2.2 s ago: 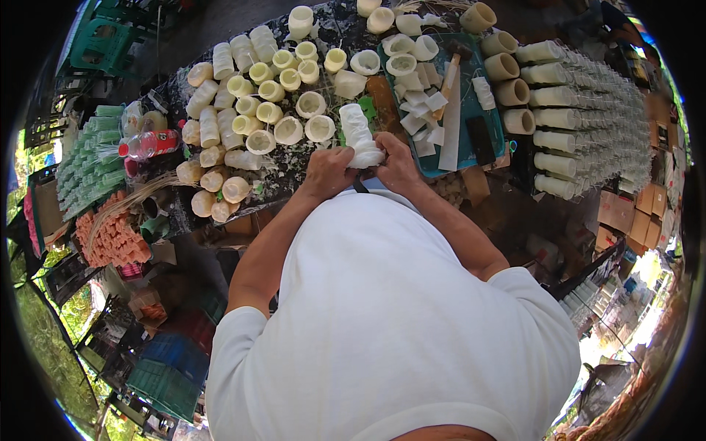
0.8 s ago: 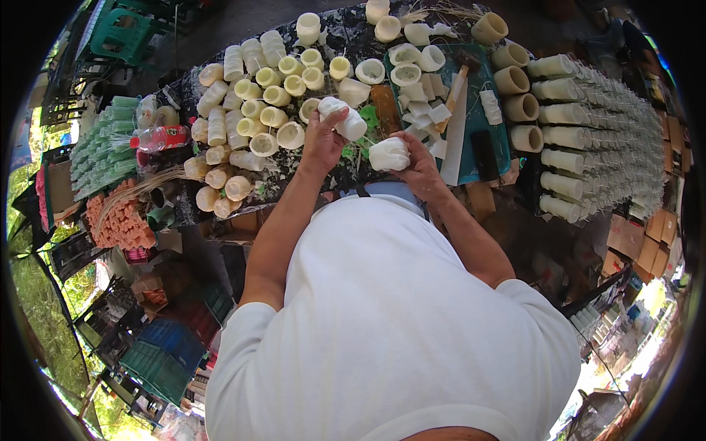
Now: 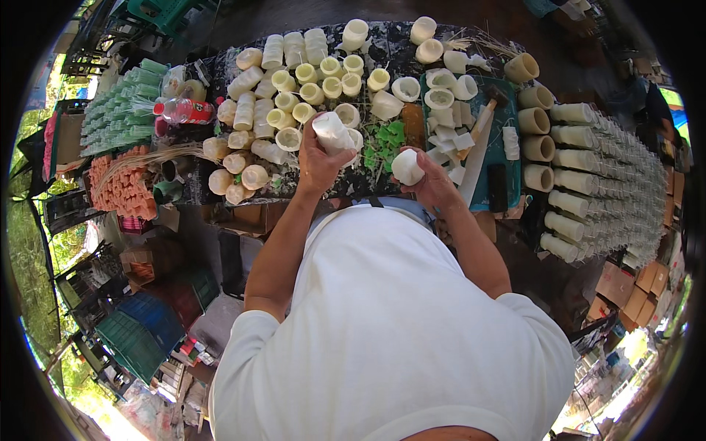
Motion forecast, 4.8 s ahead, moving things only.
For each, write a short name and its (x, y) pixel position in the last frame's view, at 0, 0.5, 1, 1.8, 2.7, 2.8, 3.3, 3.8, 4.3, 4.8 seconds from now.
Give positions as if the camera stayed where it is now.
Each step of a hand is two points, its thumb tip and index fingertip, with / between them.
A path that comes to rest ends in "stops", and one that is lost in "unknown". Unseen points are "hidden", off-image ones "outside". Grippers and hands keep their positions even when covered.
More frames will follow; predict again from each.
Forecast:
white carved candle: (332, 133) (308, 169) (301, 173) stops
translucent rubber candle mold: (408, 166) (396, 167) (371, 144) (374, 161) (364, 158) (361, 160) (369, 161) (369, 157) (403, 163) (350, 83)
left hand: (353, 150)/(330, 118) (318, 184)/(300, 161) (362, 145)/(364, 140) (358, 141)/(370, 148) (362, 146)/(363, 139) (367, 160)/(370, 141) (353, 150)/(369, 149) (367, 166)/(367, 143) (370, 165)/(368, 155) (332, 162)/(314, 140)
right hand: (419, 156)/(402, 153) (402, 152)/(393, 156) (374, 150)/(386, 134) (385, 147)/(373, 147) (368, 163)/(369, 143) (372, 163)/(369, 143) (373, 156)/(367, 145) (375, 152)/(374, 134) (395, 162)/(400, 150) (340, 93)/(341, 76)

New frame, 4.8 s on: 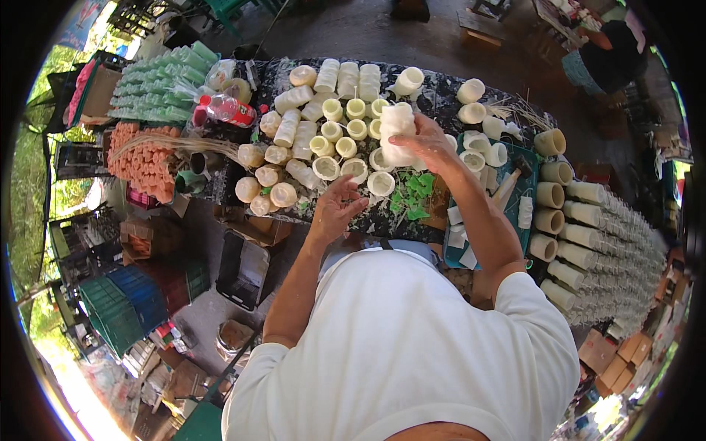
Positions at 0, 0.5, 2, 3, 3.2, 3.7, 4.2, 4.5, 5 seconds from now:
translucent rubber candle mold: (398, 133) (295, 114) (309, 128) stops
translucent rubber candle mold: (471, 90) (471, 90) (383, 214) (388, 218) (386, 217) (405, 220) (399, 218) (401, 215) (389, 228)
white carved candle: hidden hidden hidden (390, 214) (399, 202) (411, 198) (408, 198) (411, 195) (400, 209)
left hand: (366, 203)/(352, 177) (305, 130)/(284, 109) (379, 215)/(379, 205) (367, 221)/(378, 198) (380, 236)/(387, 197) (396, 241)/(399, 195) (393, 240)/(390, 204) (398, 232)/(387, 209) (382, 240)/(379, 219)
right hand: (389, 142)/(391, 123) (382, 162)/(388, 151) (389, 212)/(389, 210) (400, 211)/(395, 215) (401, 217)/(394, 220) (390, 242)/(424, 199) (386, 237)/(417, 218) (391, 230)/(416, 220) (381, 238)/(404, 223)

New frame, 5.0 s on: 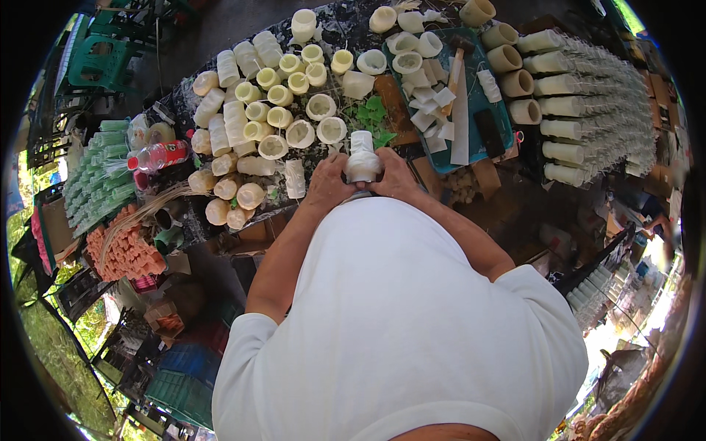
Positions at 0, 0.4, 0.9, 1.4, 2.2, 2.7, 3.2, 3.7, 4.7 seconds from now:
translucent rubber candle mold: (363, 168) (361, 167) (364, 161) (356, 160) (394, 136) (357, 115) (365, 116) (374, 115) (382, 108)
white carved candle: (362, 143) (356, 149) (350, 158) (335, 153) (344, 163) stops
left hand: (362, 182)/(348, 164) (364, 178)/(349, 179) (366, 171)/(351, 169) (362, 180)/(350, 162) (354, 174)/(342, 146) (330, 109)/(338, 111) (343, 88)/(360, 100) (357, 102)/(369, 108) (385, 117)/(376, 99)
right hand: (360, 181)/(375, 154) (363, 174)/(372, 165) (365, 169)/(372, 155) (367, 165)/(360, 145) (391, 139)/(386, 129) (359, 124)/(361, 113) (382, 102)/(365, 105) (379, 92)/(360, 102) (403, 112)/(386, 87)

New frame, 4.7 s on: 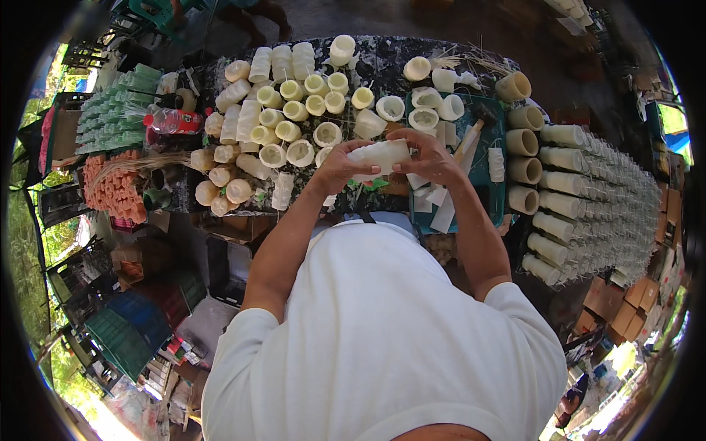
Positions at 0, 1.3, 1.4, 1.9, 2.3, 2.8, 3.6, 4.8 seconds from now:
translucent rubber candle mold: (379, 158) (371, 64) stops
white carved candle: (330, 200) (306, 186) (305, 184) (306, 191) (299, 197) stops
translucent rubber candle mold: (417, 68) (417, 68) (417, 68) (415, 65) (349, 191) (340, 194) (342, 191) (346, 191)
white carved candle: hidden hidden hidden hidden hidden hidden (343, 188) (342, 158)
left hand: (377, 168)/(378, 147) (317, 196)/(299, 185) (316, 193)/(295, 178) (318, 204)/(292, 179) (352, 216)/(342, 191) (334, 197)/(331, 187) (323, 186)/(326, 194) (347, 219)/(327, 166)
right hand: (395, 169)/(389, 140) (389, 155)/(401, 152) (407, 117)/(418, 112) (426, 75)/(423, 54) (347, 196)/(360, 180) (343, 195)/(348, 187) (358, 189)/(354, 191) (347, 213)/(361, 159)

